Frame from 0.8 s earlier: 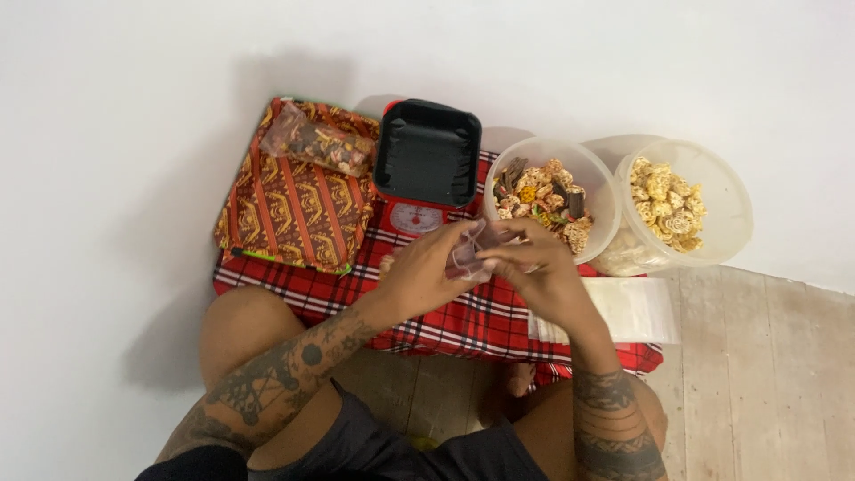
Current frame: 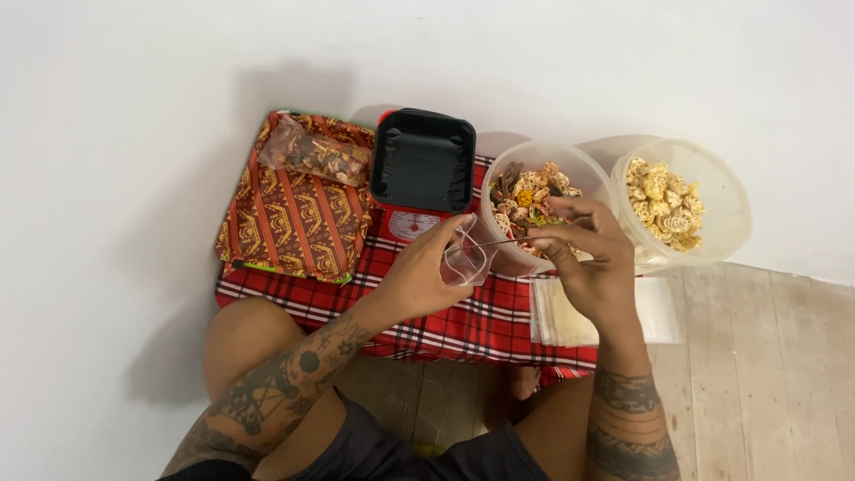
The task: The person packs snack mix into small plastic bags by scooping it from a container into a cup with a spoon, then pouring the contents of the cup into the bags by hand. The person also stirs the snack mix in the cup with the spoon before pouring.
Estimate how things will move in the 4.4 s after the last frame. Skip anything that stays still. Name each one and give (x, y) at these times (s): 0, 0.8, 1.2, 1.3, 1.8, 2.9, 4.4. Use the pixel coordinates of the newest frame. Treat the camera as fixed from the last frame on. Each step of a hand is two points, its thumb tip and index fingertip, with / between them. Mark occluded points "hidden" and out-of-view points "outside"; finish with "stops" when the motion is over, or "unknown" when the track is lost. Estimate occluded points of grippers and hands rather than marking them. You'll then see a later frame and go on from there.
clear plastic bag of snack mix: (466, 257) (462, 250) (464, 248) (468, 249) (449, 243) (431, 146) (430, 157)
metal spoon: (500, 242) (570, 239) (556, 239) (553, 240) (561, 262) stops
left hand: (468, 290)/(469, 216) (471, 281)/(466, 214) (471, 282)/(466, 211) (477, 284)/(472, 211) (469, 243)/(436, 183) (428, 182)/(406, 153) (318, 229)/(306, 249)
right hand: (532, 239)/(529, 232) (597, 249)/(590, 243) (568, 257)/(572, 237) (553, 246)/(564, 224) (438, 303)/(447, 245) (498, 166)/(520, 141) (628, 275)/(634, 316)

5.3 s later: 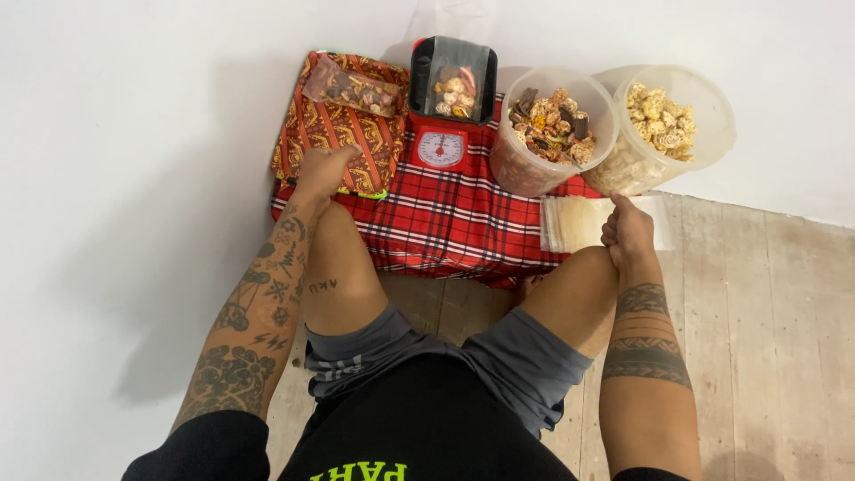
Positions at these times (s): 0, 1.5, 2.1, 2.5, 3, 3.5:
clear plastic bag of snack mix: (456, 75) (456, 75) (454, 73) (468, 73) (436, 108) (458, 122)
metal spoon: (569, 160) (569, 160) (569, 160) (569, 160) (569, 160) (529, 164)
left hand: (352, 151)/(343, 170) (384, 189)/(372, 193) (444, 100)/(435, 79) (448, 95)/(450, 81) (453, 134)/(424, 107) (471, 156)/(454, 109)
right hand: (615, 189)/(625, 217) (621, 194)/(607, 219) (472, 99)/(486, 78) (495, 75)/(491, 63) (493, 163)/(488, 143) (535, 169)/(531, 156)

